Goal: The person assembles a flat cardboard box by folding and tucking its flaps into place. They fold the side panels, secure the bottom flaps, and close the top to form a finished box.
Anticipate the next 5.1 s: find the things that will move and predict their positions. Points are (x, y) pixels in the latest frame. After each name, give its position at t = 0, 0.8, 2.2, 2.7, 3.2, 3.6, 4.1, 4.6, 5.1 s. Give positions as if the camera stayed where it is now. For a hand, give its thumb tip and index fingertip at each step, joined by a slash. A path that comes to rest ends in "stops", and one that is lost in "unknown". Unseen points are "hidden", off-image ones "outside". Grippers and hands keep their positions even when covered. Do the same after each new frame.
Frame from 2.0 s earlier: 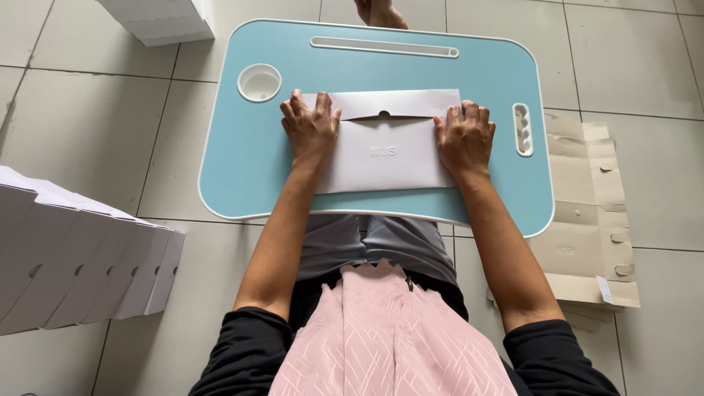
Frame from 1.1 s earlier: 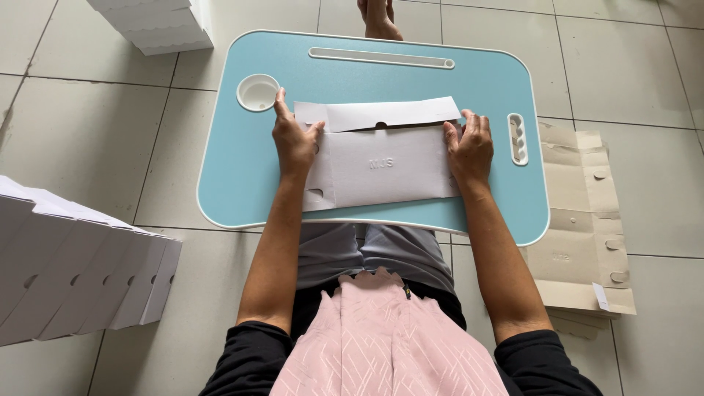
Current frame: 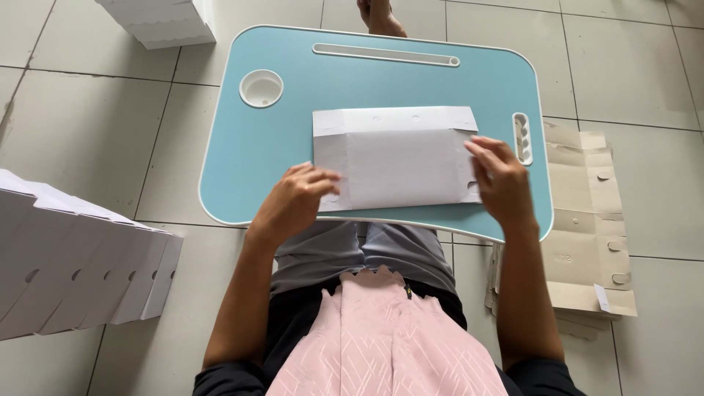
white cardboard box with brown interior: (398, 158) (398, 151) (394, 155) (400, 156) (399, 120) (391, 134) (386, 132) (389, 137) (406, 165)
left hand: (318, 189)/(336, 194) (394, 157)/(382, 128) (355, 157)/(336, 118) (347, 134)/(349, 112) (354, 141)/(346, 150) (360, 196)/(338, 190) (359, 187)/(354, 153) (334, 177)/(327, 119) (337, 193)/(336, 133)
right hand: (473, 157)/(463, 144) (389, 142)/(398, 112) (438, 127)/(454, 104) (380, 187)/(372, 166) (388, 174)/(385, 150) (410, 219)/(399, 195) (409, 161)/(414, 130) (442, 148)/(454, 112) (501, 133)/(498, 134)

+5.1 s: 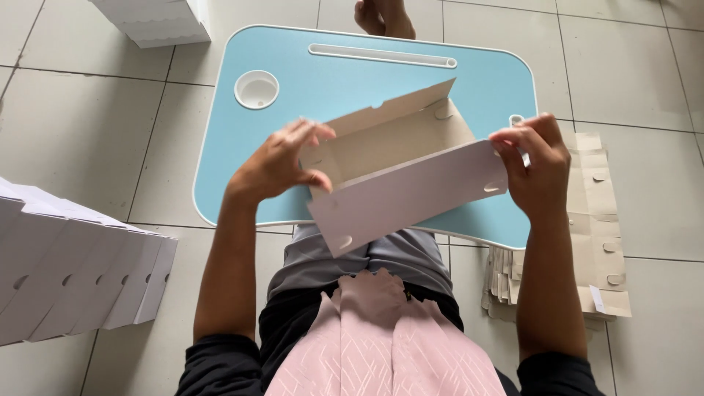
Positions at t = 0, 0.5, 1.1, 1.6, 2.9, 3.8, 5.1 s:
white cardboard box with brown interior: (401, 167) (405, 159) (402, 109) (389, 123) (391, 124) (391, 118) (385, 121)
left hand: (332, 196)/(330, 135) (352, 218)/(360, 188) (343, 157)/(348, 160) (367, 216)/(356, 191) (314, 216)/(312, 220) (381, 247)/(381, 221) (377, 241)/(404, 216)
right hand: (498, 135)/(494, 137) (527, 146)/(517, 143) (480, 166)/(480, 170) (427, 217)/(431, 197) (480, 213)/(481, 216) (402, 236)/(405, 213) (436, 185)/(452, 153)

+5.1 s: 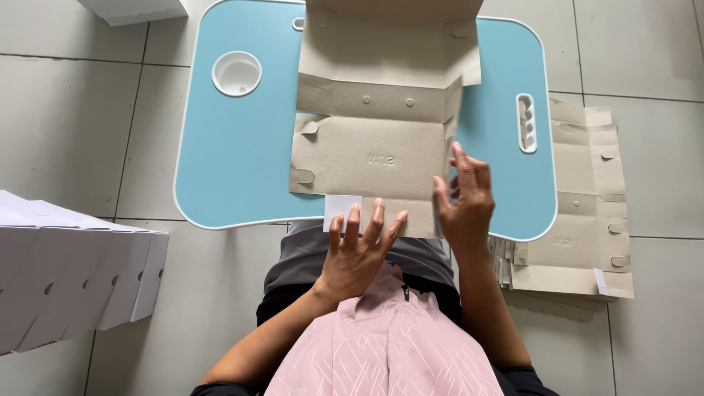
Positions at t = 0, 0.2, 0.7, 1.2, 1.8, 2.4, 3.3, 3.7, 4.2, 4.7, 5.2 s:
white cardboard box with brown interior: (383, 110) (378, 111) (382, 108) (392, 107) (394, 109) (396, 111) (390, 127) (392, 128) stops
left hand: (376, 240)/(405, 215) (375, 237)/(404, 216) (291, 149)/(282, 119) (353, 132)/(348, 92) unknown
right hand: (438, 179)/(457, 146) (397, 187)/(407, 165) (431, 159)/(424, 142) (422, 122)/(430, 109) (493, 122)/(473, 93) (447, 166)/(430, 135) (387, 97)/(418, 65) (391, 96)/(420, 64) (431, 69)/(427, 68) (435, 60)/(491, 6) (411, 52)/(435, 21)

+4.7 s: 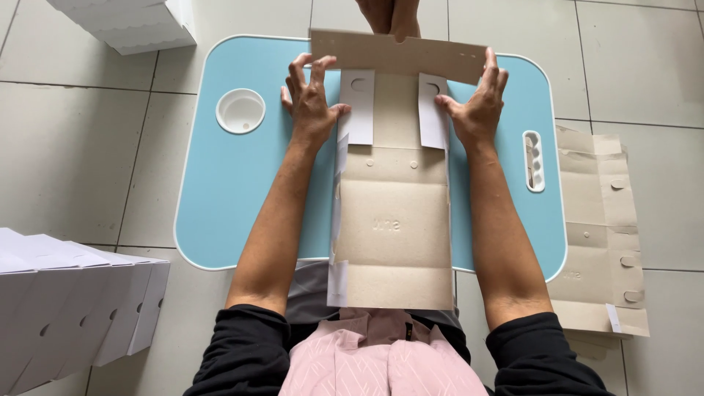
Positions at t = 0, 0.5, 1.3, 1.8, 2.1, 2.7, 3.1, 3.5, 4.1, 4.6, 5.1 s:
white cardboard box with brown interior: (393, 166) (392, 169) (392, 172) (392, 171) (393, 170) (393, 172) (400, 175) (397, 175) (398, 176) (387, 164) (378, 164)
left hand: (350, 113)/(335, 62) (373, 105)/(362, 67) (304, 159)/(293, 121) (397, 264)/(374, 210) (397, 262)/(374, 209) (352, 310)/(344, 285) (340, 290)/(346, 273) (336, 264)/(338, 251) (359, 254)/(365, 243) (435, 278)/(433, 258) (416, 267)/(412, 250)
right hand: (435, 98)/(490, 49) (410, 93)/(435, 61) (543, 181)/(521, 139) (397, 260)/(422, 211) (395, 259)/(422, 209) (423, 299)/(437, 268) (432, 298)/(430, 274) (450, 264)/(449, 251) (459, 246)/(454, 235) (443, 249)/(439, 234) (431, 251)/(433, 229)

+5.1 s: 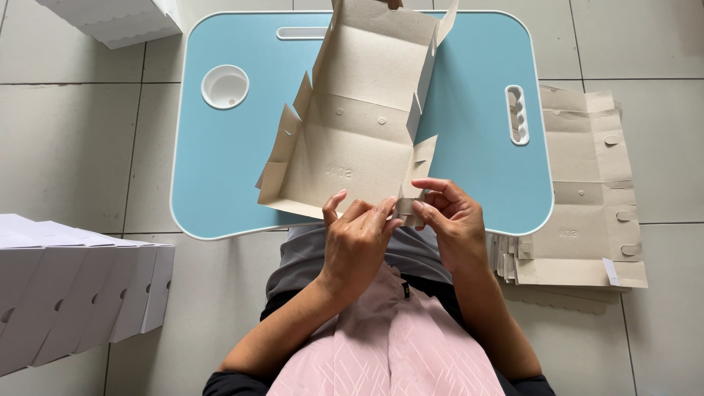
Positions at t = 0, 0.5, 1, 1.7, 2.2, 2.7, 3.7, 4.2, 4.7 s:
white cardboard box with brown interior: (359, 121) (360, 120) (361, 117) (372, 117) (377, 116) (392, 115) (376, 120) (369, 115) (361, 115)
left hand: (399, 216)/(394, 199) (396, 218)/(398, 202) (397, 215)/(401, 199) (302, 180)/(307, 160) (330, 208)/(332, 187) (367, 213)/(365, 194) (336, 203)/(330, 176) (414, 86)/(388, 98) (397, 127)/(405, 121)
right hand: (415, 203)/(417, 182) (406, 204)/(410, 191) (418, 198)/(427, 184) (459, 186)/(457, 173) (341, 226)/(341, 202) (393, 217)/(393, 197) (348, 241)/(337, 231) (441, 143)/(444, 170) (431, 142)/(427, 154)

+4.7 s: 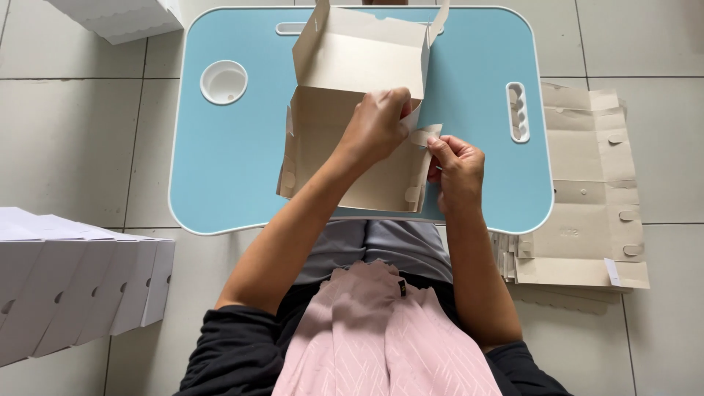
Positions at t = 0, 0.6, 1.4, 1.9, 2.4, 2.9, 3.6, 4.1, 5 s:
white cardboard box with brown interior: (361, 112) (354, 117) (366, 121) (374, 117) (386, 124) (390, 124) (380, 122) (386, 125) (379, 122)
left hand: (396, 125)/(405, 118) (393, 149)/(405, 138) (319, 128)/(325, 110) (309, 139)/(297, 132) (327, 156)/(320, 136) (339, 153)/(320, 140) (322, 141)/(324, 138) (300, 93)/(303, 99) (314, 99)/(295, 103)
right hand: (431, 140)/(427, 153) (415, 140)/(414, 148) (433, 130)/(438, 120) (311, 130)/(318, 132) (364, 151)/(356, 141) (361, 158)/(353, 142) (335, 169)/(326, 155) (488, 75)/(479, 70) (431, 110)/(494, 63)

